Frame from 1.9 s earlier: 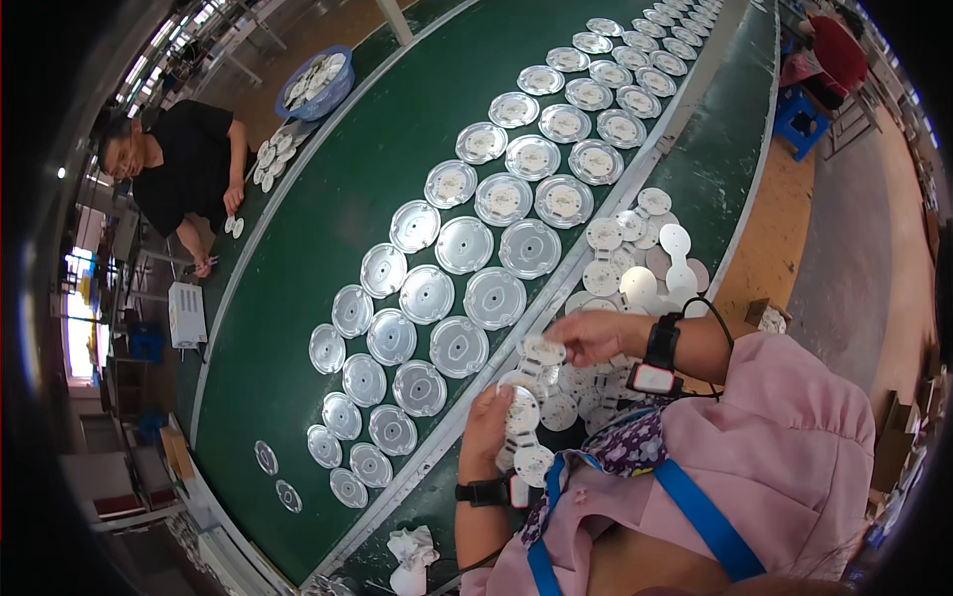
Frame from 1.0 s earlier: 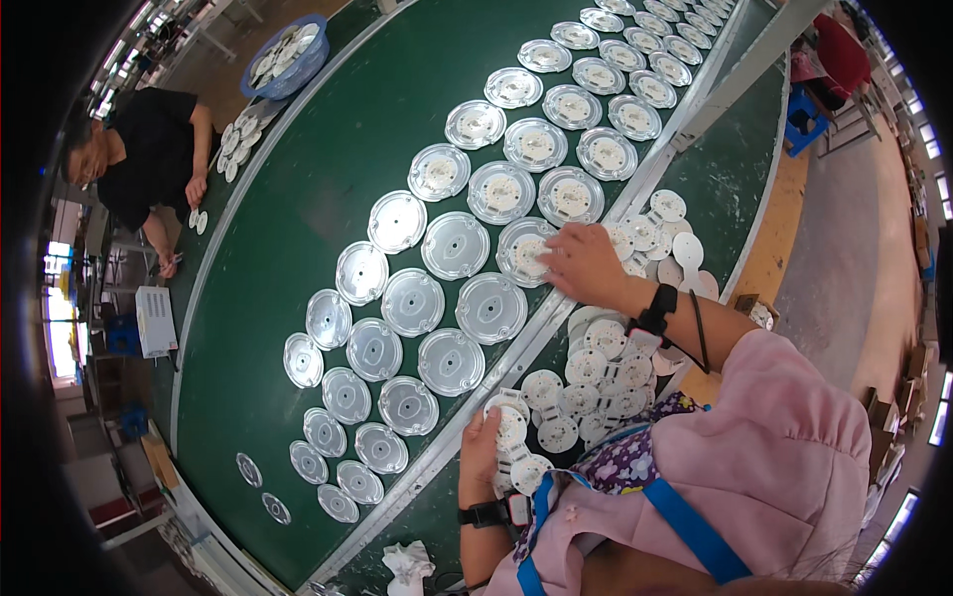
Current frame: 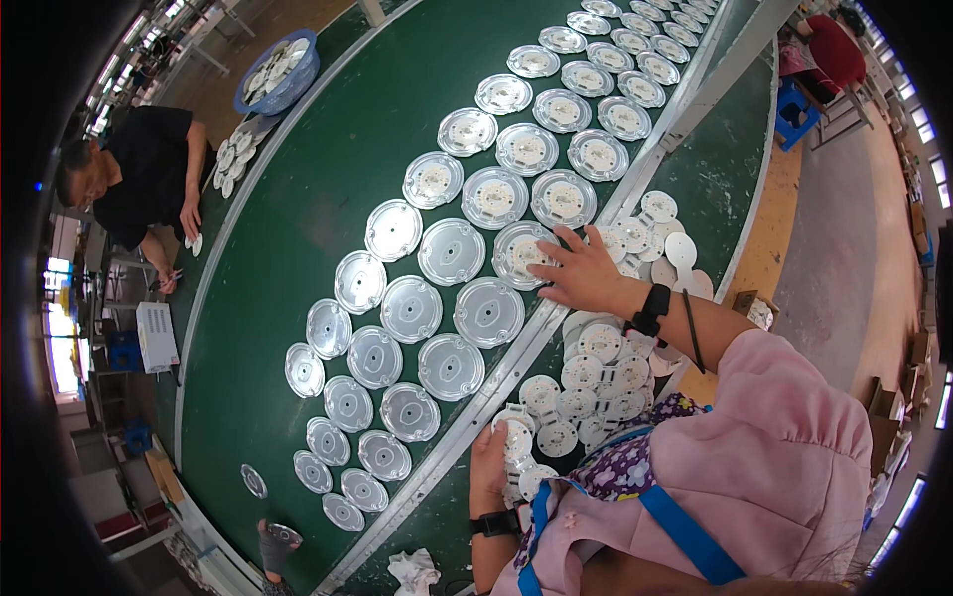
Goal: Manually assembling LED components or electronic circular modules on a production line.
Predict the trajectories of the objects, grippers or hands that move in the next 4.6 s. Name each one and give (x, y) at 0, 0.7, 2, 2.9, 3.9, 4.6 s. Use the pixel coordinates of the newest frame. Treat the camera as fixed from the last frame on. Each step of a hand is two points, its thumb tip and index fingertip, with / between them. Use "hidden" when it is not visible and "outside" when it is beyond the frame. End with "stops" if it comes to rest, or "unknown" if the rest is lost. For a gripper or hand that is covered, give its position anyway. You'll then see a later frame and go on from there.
white round LED board: hidden hidden (502, 403) (492, 341) (489, 311) (491, 310)
white round LED board: (537, 482) (537, 483) (542, 472) (537, 454) (531, 470) (544, 442)
white round LED board: (515, 438) (514, 441) (511, 427) (501, 410) (496, 434) (529, 394)
right hand: (546, 294)/(535, 270) (543, 294)/(535, 270) (537, 339)/(534, 316) (502, 332)/(498, 318) (525, 342)/(502, 322) (525, 342)/(498, 319)

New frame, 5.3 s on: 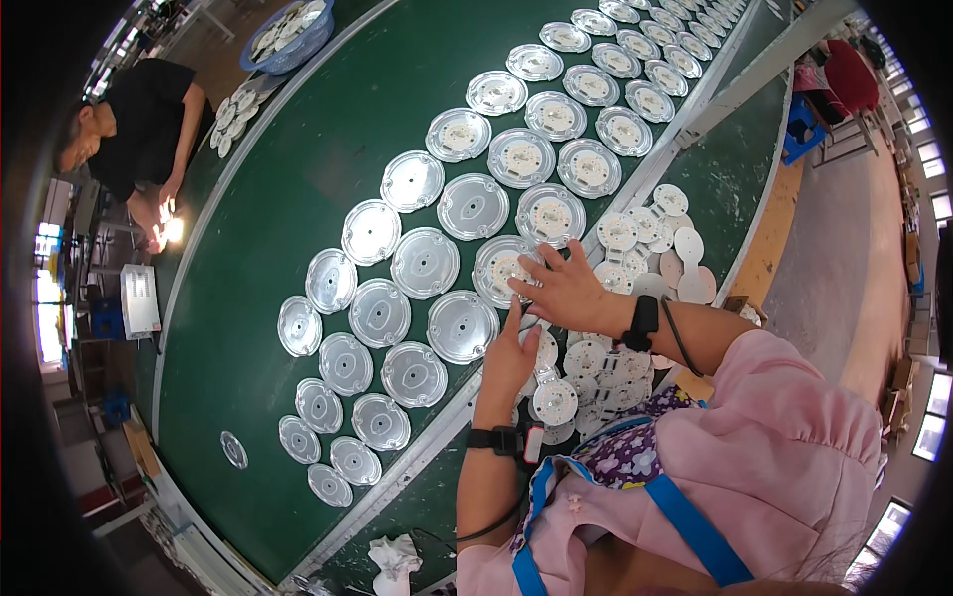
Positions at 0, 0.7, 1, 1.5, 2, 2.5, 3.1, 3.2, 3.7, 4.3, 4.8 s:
white round LED board: (554, 401) (553, 402) (553, 403) (551, 404) (550, 404) (527, 356) (512, 332) (510, 337) (488, 325) (472, 208) (475, 207)
white round LED board: (542, 350) (541, 352) (540, 353) (540, 354) (538, 354) (471, 348) (480, 379) (478, 376) (457, 365) (472, 399) (479, 401)
left hand: (538, 330)/(515, 298) (535, 332)/(514, 298) (536, 332)/(514, 298) (534, 334)/(514, 300) (532, 333)/(513, 301) (450, 339)/(466, 342) (464, 371)/(472, 374) (461, 371)/(471, 373) (441, 365)/(449, 359) (454, 390)/(473, 389) (461, 392)/(480, 394)
right hand: (535, 311)/(515, 282) (534, 305)/(514, 281) (533, 302)/(516, 280) (534, 300)/(517, 280) (533, 297)/(517, 279) (519, 320)/(517, 295) (521, 335)/(529, 328) (513, 340)/(523, 330) (489, 328)/(493, 308) (479, 199)/(491, 187) (499, 241)/(488, 222)

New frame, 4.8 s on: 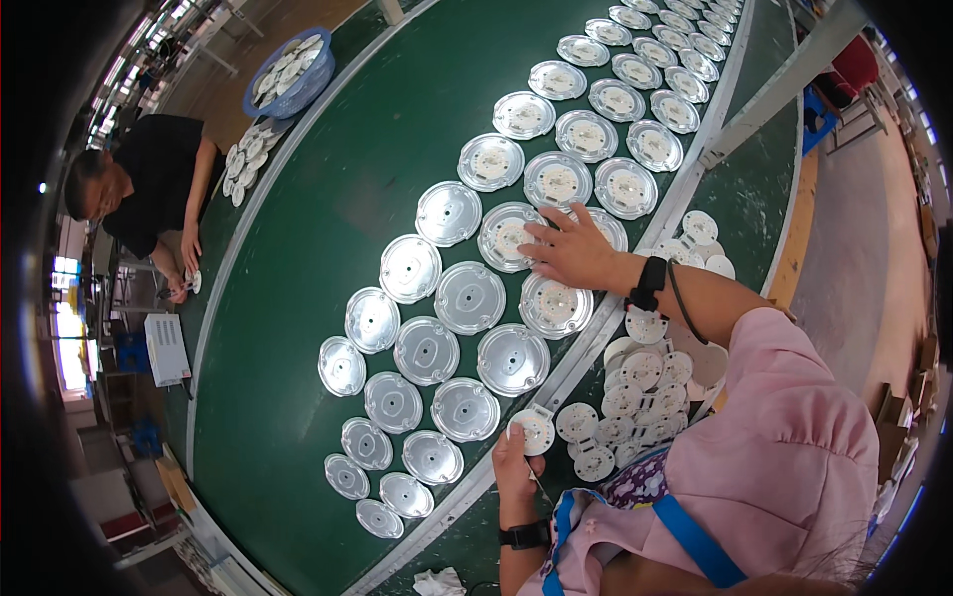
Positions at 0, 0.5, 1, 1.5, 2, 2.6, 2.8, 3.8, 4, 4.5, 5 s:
white round LED board: (530, 432) (532, 434) (533, 434) (533, 433) (532, 435) (529, 439) (529, 439) (525, 440) (525, 440) (505, 429) (465, 347)
left hand: (512, 424)/(531, 424) (514, 426)/(534, 427) (513, 426)/(534, 428) (514, 426)/(535, 427) (513, 428)/(533, 428) (510, 430)/(530, 430) (512, 430)/(530, 431) (508, 432)/(527, 433) (507, 432)/(527, 432) (481, 426)/(504, 418) (476, 383)/(494, 373)
right hand: (540, 269)/(528, 251) (541, 260)/(528, 249) (542, 256)/(531, 247) (542, 257)/(530, 248) (542, 255)/(530, 247) (544, 256)/(531, 247) (543, 256)/(531, 246) (545, 255)/(532, 247) (545, 256)/(531, 247) (536, 285)/(525, 268) (489, 331)/(491, 324)

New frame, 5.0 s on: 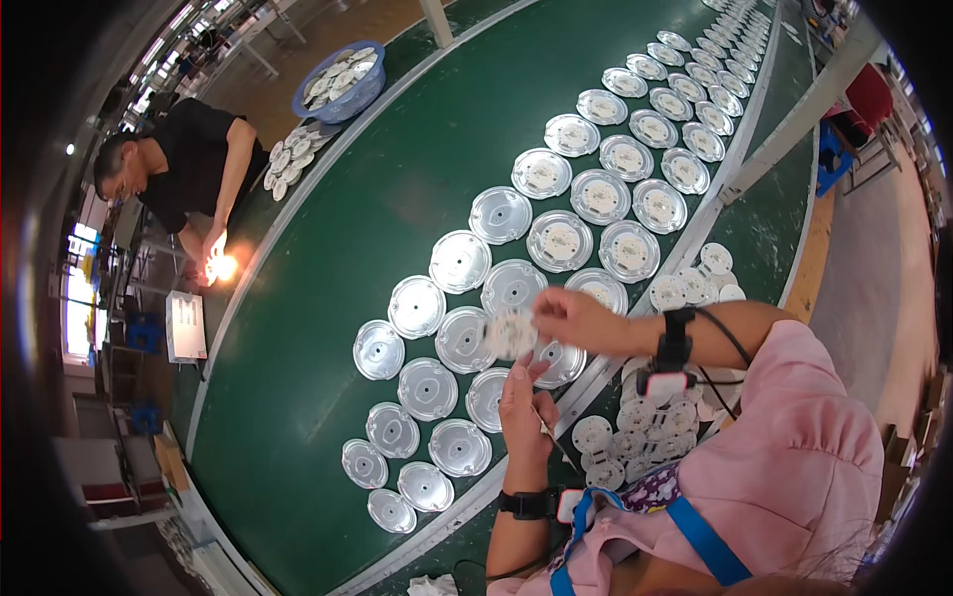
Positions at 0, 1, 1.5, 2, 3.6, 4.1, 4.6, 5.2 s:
white round LED board: (511, 334) (503, 215) (502, 215) (501, 215) hidden (503, 212) stops
white round LED board: hidden hidden hidden hidden hidden hidden (510, 453) (509, 431)
white round LED board: hidden hidden hidden hidden hidden hidden (450, 446) (470, 468)
left hand: (517, 369)/(534, 362) (500, 461)/(518, 457) stops
right hand: (535, 319)/(536, 315) (514, 247)/(508, 230) (517, 241)/(511, 227) (520, 239)/(513, 225) unknown

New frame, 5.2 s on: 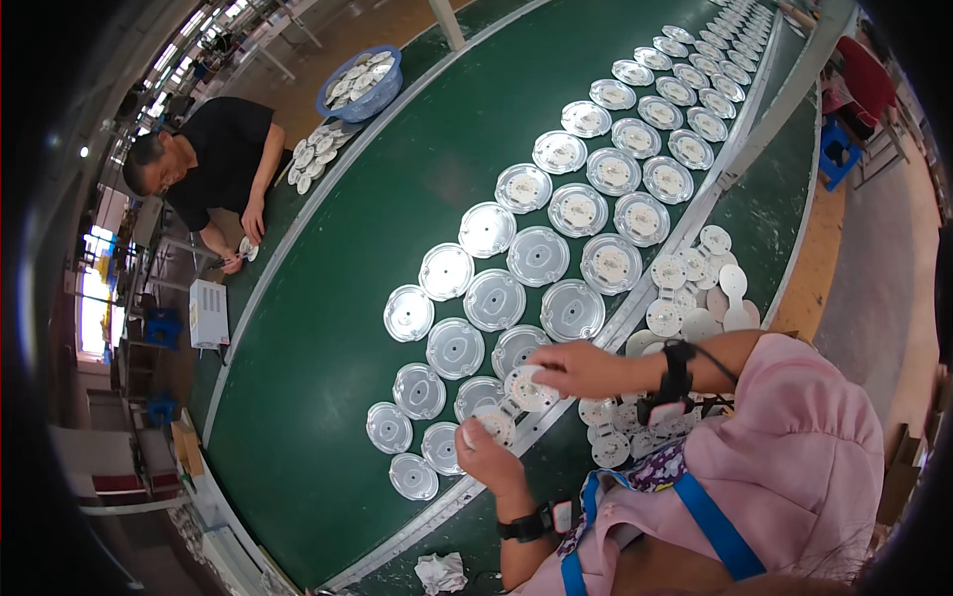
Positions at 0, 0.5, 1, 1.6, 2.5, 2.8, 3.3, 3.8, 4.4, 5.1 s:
white round LED board: (532, 387) (544, 264) (538, 256) stops
white round LED board: (493, 428) (527, 461) (534, 468) (533, 471) (530, 473) stops
left hand: (463, 421)/(470, 413) (514, 448)/(521, 447) (520, 455)/(527, 455) stops
right hand: (536, 383)/(529, 367) (549, 248)/(551, 250) (554, 252)/(548, 242) (560, 283)/(550, 268) (562, 276)/(551, 266) stops

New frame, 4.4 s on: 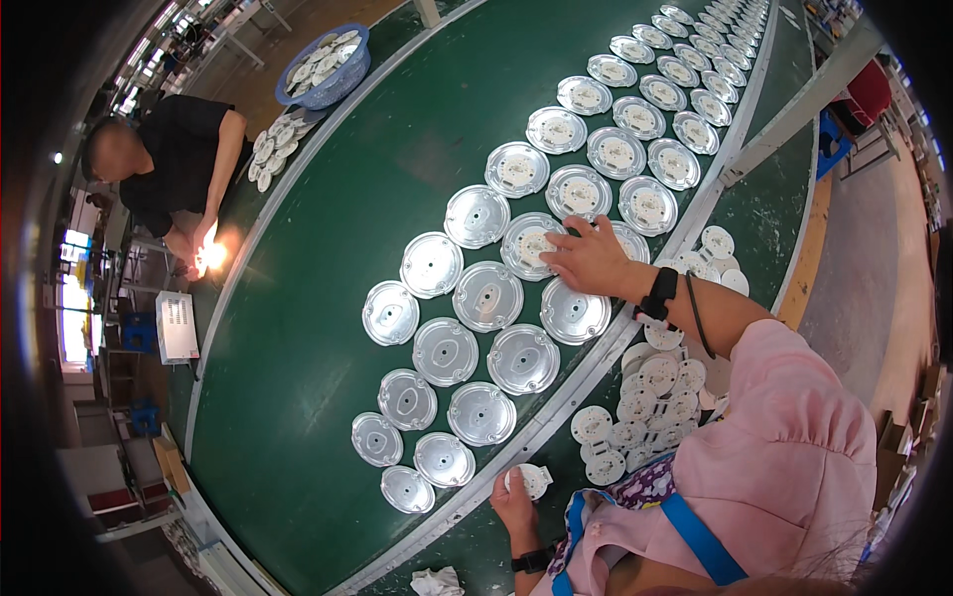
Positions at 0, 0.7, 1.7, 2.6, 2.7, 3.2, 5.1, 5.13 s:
white round LED board: (527, 481) (525, 483) (517, 474) (490, 214) (489, 218) (480, 216) stops
left hand: (512, 469)/(520, 467) (510, 470)/(518, 469) (498, 461)/(501, 456) (544, 474)/(542, 470) (538, 473)/(537, 469) (536, 474)/(535, 471) stops
right hand: (563, 269)/(549, 258) (562, 267)/(549, 257) (548, 307)/(540, 291) (481, 197)/(480, 189) (475, 204)/(476, 195) (498, 236)/(490, 220) (502, 238)/(501, 227) (502, 238)/(501, 227)

